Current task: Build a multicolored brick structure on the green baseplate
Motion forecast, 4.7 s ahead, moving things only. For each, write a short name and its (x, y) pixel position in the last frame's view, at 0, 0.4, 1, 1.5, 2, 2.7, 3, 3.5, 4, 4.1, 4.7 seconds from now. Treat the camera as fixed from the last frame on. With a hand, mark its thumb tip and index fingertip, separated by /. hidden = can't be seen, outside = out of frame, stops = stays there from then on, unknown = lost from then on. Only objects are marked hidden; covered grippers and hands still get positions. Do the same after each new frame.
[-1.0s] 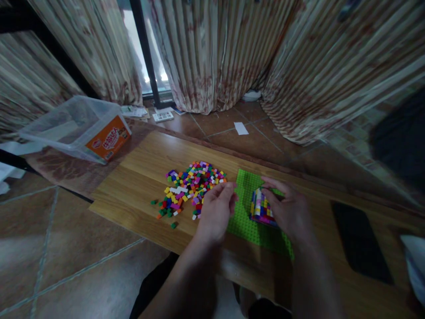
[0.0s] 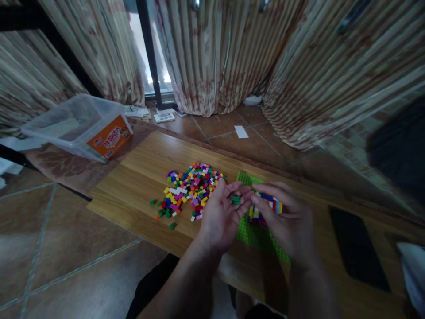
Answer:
small dark green brick: (237, 199) (241, 199) (275, 193) (264, 192) (263, 192) (262, 191) hidden hidden hidden hidden hidden
small dark green brick: (233, 198) (233, 200) (233, 202) (233, 203) (233, 203) (233, 202) (239, 202) (243, 205) (283, 192) (288, 194) (267, 193)
small dark green brick: (236, 203) (234, 204) (233, 206) (233, 207) (233, 207) (232, 206) (238, 207) (243, 211) (234, 210) stops
left hand: (221, 179)/(240, 184) (227, 181)/(247, 185) (236, 190)/(242, 190) (237, 191)/(241, 190) (237, 190)/(242, 190) (235, 189)/(241, 190) (230, 184)/(245, 190) (234, 181)/(249, 191) (237, 189)/(244, 192) stops
right hand: (256, 198)/(252, 189) (246, 201)/(241, 198) (277, 195)/(273, 192) (268, 196)/(264, 191) (268, 193)/(263, 191) (265, 192)/(262, 191) (277, 194)/(273, 189) (248, 206)/(239, 202) (280, 196)/(280, 192) (288, 197)/(286, 193) (274, 196)/(266, 192)

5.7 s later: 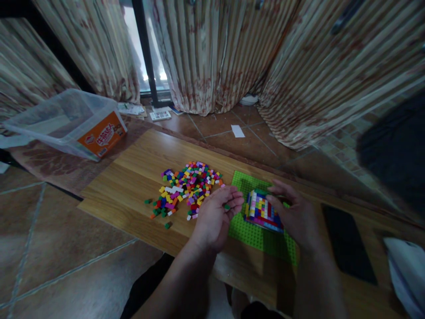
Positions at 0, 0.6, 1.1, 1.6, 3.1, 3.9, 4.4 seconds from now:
small dark green brick: (227, 206) (233, 204) (276, 193) (271, 197) hidden hidden hidden
left hand: (231, 188)/(237, 189) (223, 179)/(240, 186) (242, 192)/(244, 193) (262, 211)/(258, 199) (261, 212)/(259, 205) (257, 209)/(255, 202) (184, 164)/(186, 165)
right hand: (270, 194)/(272, 181) (236, 207)/(230, 204) (274, 197)/(274, 194) (271, 201)/(271, 199) (267, 197)/(266, 200) (267, 199)/(267, 200) (249, 196)/(247, 196)

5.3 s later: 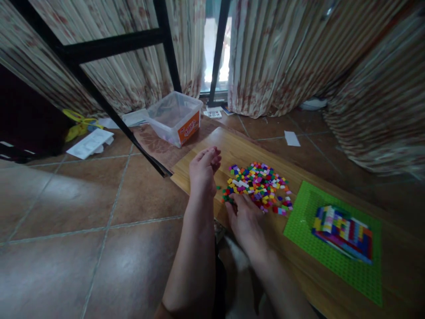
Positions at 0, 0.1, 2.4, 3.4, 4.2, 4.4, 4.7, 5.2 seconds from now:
left hand: (217, 149)/(216, 150) (216, 155)/(215, 156) (220, 180)/(217, 191) (217, 184)/(219, 189) (231, 195)/(230, 193) (235, 196)/(233, 197) (246, 202)/(241, 213) (286, 205)/(275, 219)
right hand: (231, 203)/(229, 200) (231, 203)/(229, 198) (252, 203)/(249, 203) (233, 194)/(229, 187) (235, 194)/(229, 187) (238, 194)/(229, 189) (247, 213)/(240, 207) (280, 219)/(276, 214)

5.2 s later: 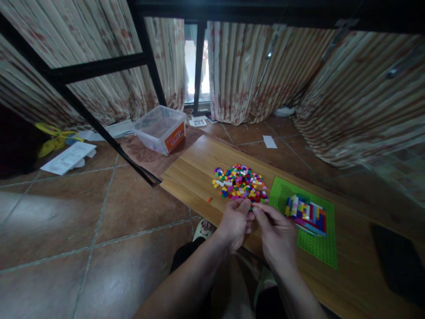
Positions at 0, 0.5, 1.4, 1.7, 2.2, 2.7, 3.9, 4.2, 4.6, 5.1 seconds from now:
handful of dark green bricks: hidden (241, 182) (222, 180) (237, 190) (225, 184) (218, 181) (199, 178) (201, 177) hidden hidden
small orange brick: hidden hidden hidden hidden hidden hidden hidden hidden (243, 183) (253, 194)
left hand: (257, 196)/(251, 209) (242, 175)/(245, 177) (224, 167)/(224, 170) (238, 179)/(241, 178) (224, 174)/(226, 173) (218, 174)/(219, 171) (198, 168)/(199, 168) (200, 169)/(200, 168) (236, 172)/(233, 183) (258, 186)/(251, 198)
right hand: (255, 208)/(252, 205) (264, 201)/(261, 199) (249, 205)/(247, 204) (254, 191)/(250, 187) (248, 186)/(246, 190) (241, 185)/(237, 185) (224, 195)/(220, 191) (224, 194)/(219, 195) (245, 185)/(243, 181) (255, 194)/(257, 187)

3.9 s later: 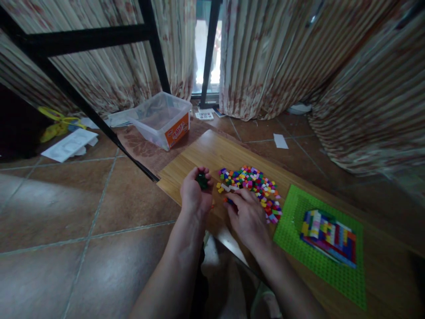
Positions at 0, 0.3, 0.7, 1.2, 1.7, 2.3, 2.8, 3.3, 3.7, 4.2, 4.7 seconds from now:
small bunch of green bricks: hidden hidden hidden hidden hidden hidden hidden hidden (273, 192) (280, 194) (286, 195)
small orange brick: hidden hidden (254, 192) (267, 207) hidden hidden hidden hidden hidden hidden hidden
left hand: (201, 169)/(202, 169) (203, 170)/(203, 169) (247, 178)/(243, 192) (275, 199)/(264, 212) (257, 191)/(253, 199) (260, 186)/(252, 196) (262, 187)/(254, 196) (272, 187)/(266, 202) (261, 191)/(262, 201) (259, 190)/(254, 205) (256, 189)/(253, 204)
right hand: (230, 202)/(225, 197) (229, 201)/(223, 202) (258, 195)/(254, 190) (269, 208)/(272, 198) (282, 188)/(273, 184) (273, 187)/(270, 189) (270, 192)/(265, 189) (272, 194)/(265, 195) (276, 192)/(273, 190) (259, 185)/(261, 182) (271, 194)/(269, 193)

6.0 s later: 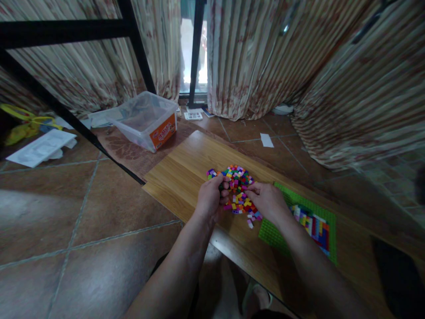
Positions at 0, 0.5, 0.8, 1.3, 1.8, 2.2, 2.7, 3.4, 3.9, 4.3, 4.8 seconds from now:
handful of dark green bricks: (221, 187) (222, 189) (234, 195) (219, 190) (218, 190) (219, 190) (222, 192) hidden hidden hidden hidden
small bunch of green bricks: (267, 189) (259, 188) (254, 188) hidden hidden hidden hidden hidden hidden hidden hidden
left hand: (226, 173)/(226, 181) (215, 174)/(226, 177) (227, 179)/(237, 180) (218, 179)/(220, 178) (217, 177)/(220, 179) (218, 176)/(222, 178) (221, 178)/(224, 180) (248, 186)/(244, 196) unknown
right hand: (248, 191)/(244, 192) (251, 184)/(250, 188) (260, 184)/(257, 179) (253, 172)/(250, 171) (257, 188)/(253, 188) (246, 184)/(244, 180) (245, 185)/(243, 184) (250, 193)/(245, 196) (269, 179)/(266, 181) (246, 179)/(248, 179) (249, 194)/(248, 196)

